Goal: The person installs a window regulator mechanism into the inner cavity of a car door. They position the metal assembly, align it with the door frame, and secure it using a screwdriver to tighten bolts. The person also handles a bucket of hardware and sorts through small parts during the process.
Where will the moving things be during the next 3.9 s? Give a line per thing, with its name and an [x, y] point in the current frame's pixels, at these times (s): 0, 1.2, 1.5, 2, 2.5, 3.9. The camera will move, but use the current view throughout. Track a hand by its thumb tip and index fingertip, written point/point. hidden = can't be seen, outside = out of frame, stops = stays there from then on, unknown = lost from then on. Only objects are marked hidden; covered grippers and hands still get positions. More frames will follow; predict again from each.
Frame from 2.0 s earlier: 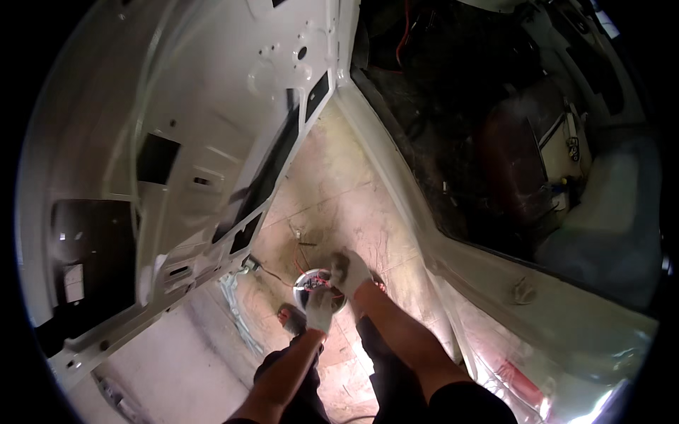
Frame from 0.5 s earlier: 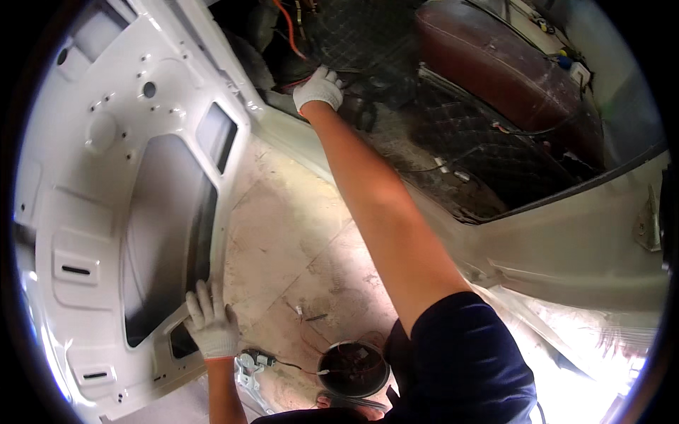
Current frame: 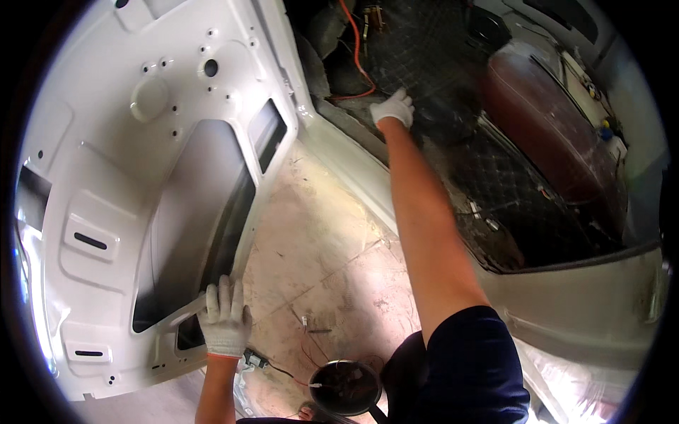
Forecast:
orange cable: [359, 64] [359, 64] [359, 64] [359, 64] [359, 64] [376, 68]
right hand: [374, 104]/[405, 89] [380, 66]/[397, 61] [349, 96]/[344, 83] [378, 66]/[390, 78] [475, 47]/[463, 49] [373, 111]/[371, 93]

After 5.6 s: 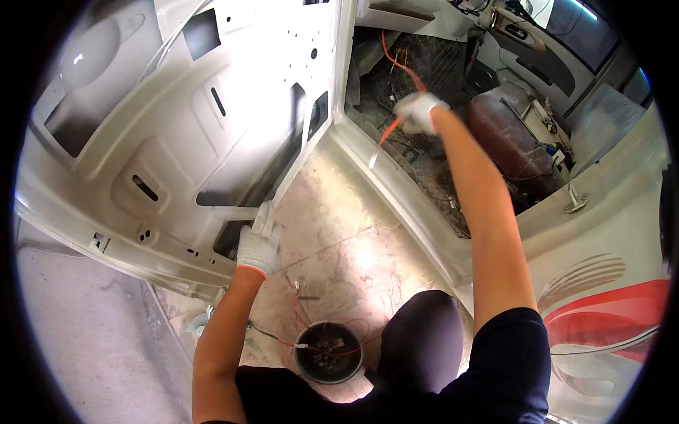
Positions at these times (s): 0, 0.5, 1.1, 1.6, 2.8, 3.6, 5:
red and black wire harness with white connectors: [324, 340] [324, 340] [324, 340] [324, 340] [288, 242] [296, 275] [306, 256]
orange cable: [419, 85] [398, 111] stops
left hand: [274, 243]/[271, 225] [269, 247]/[267, 227] [282, 332]/[288, 316] [260, 329]/[261, 316] [244, 295]/[239, 305] [303, 289]/[289, 277] [285, 276]/[261, 257]
right hand: [406, 120]/[401, 114] [345, 149]/[348, 149] [318, 258]/[320, 251] [299, 324]/[311, 315] [334, 179]/[327, 185] [288, 219]/[284, 226] [333, 139]/[336, 203]

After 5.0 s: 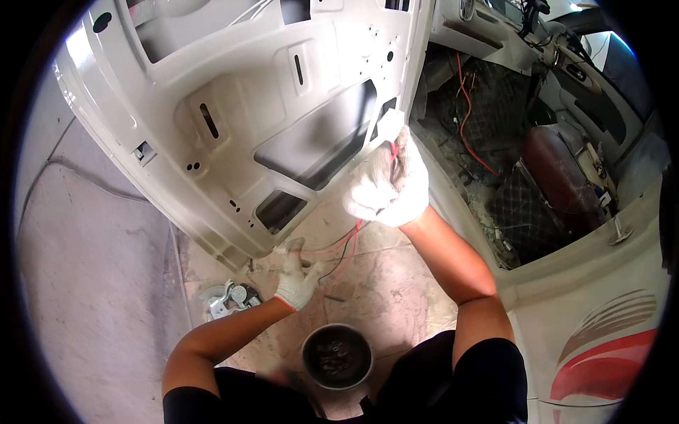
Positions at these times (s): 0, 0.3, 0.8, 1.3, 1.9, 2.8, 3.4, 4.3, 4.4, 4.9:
metal window regulator with motor: [225, 304] [225, 304] [225, 304] [225, 304] [225, 304] [225, 304] [225, 304] [215, 316] [210, 321] [185, 336]
red and black wire harness with white connectors: [356, 228] [361, 260] [364, 280] [342, 261] [308, 307] [331, 331] [340, 339] stops
left hand: [319, 266]/[301, 241] [320, 268]/[301, 242] [321, 301]/[315, 300] [298, 326]/[292, 315] [286, 322]/[287, 313] [285, 318]/[284, 311] [207, 304]/[197, 300] [225, 338]/[204, 327] [217, 347]/[199, 331] [183, 365]/[162, 340]
right hand: [406, 126]/[398, 186] [394, 161]/[375, 165] [364, 234]/[351, 219] [295, 256]/[305, 264] [283, 245]/[274, 276] [324, 354]/[336, 349] [300, 301]/[298, 309] [275, 314]/[281, 302] [280, 316]/[285, 304] [288, 332]/[271, 300]

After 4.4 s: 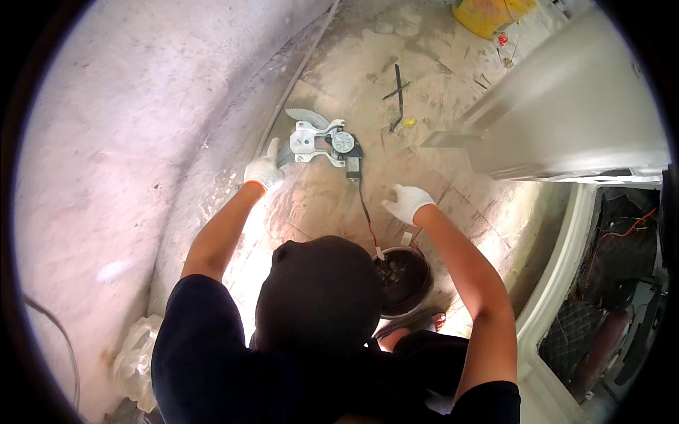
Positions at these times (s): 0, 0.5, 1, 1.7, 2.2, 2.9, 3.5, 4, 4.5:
metal window regulator with motor: [302, 143] [309, 179] hidden hidden hidden hidden hidden hidden [626, 192]
left hand: [279, 170]/[272, 139] [242, 190]/[242, 143] unknown
right hand: [384, 203]/[394, 192] [412, 252]/[418, 198] [587, 282]/[601, 222] [650, 225]/[653, 198] unknown

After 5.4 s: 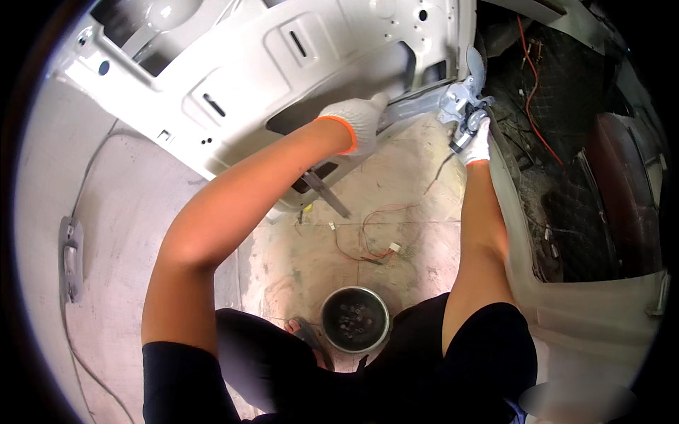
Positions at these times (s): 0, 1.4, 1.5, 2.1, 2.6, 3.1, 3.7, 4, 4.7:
metal window regulator with motor: [433, 101] [446, 98] [445, 102] [428, 107] [421, 111] [398, 94] [374, 54] [368, 61] [369, 60]
left hand: [361, 134]/[377, 103] [414, 91]/[424, 76] [404, 102]/[415, 83] [379, 113]/[385, 98] [368, 131]/[381, 103] [337, 140]/[351, 97] [286, 118]/[295, 60] [288, 133]/[294, 77] [311, 146]/[311, 103]
right hand: [487, 118]/[466, 111] [480, 138]/[469, 122] [475, 139]/[462, 125] [473, 138]/[460, 132] [468, 133]/[454, 126] [462, 99]/[437, 96] [400, 107]/[400, 105] [396, 100]/[397, 101] [406, 89]/[414, 88]

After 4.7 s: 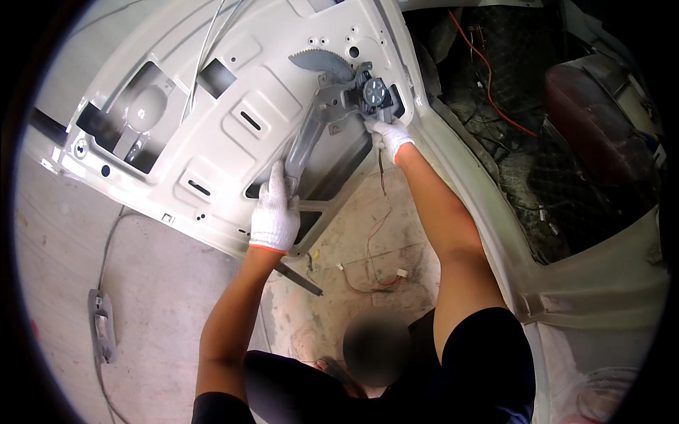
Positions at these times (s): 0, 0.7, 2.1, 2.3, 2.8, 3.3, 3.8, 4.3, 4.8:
metal window regulator with motor: [321, 109] [310, 69] [314, 71] [312, 70] [312, 69] [313, 71] [315, 73] [310, 77] [303, 97]
left hand: [290, 201]/[279, 164] [268, 137]/[263, 100] [281, 155]/[270, 113] [280, 156]/[268, 116] [288, 155]/[273, 118] [287, 153]/[273, 117] [287, 158]/[273, 121] [285, 167]/[271, 125] [285, 190]/[268, 152]
right hand: [366, 124]/[375, 120] [365, 94]/[372, 89] [368, 88]/[381, 80] [368, 87]/[379, 80] [372, 81]/[376, 74] [412, 75]/[384, 75] [410, 75]/[384, 76] [411, 76]/[382, 77] [398, 76]/[376, 82]

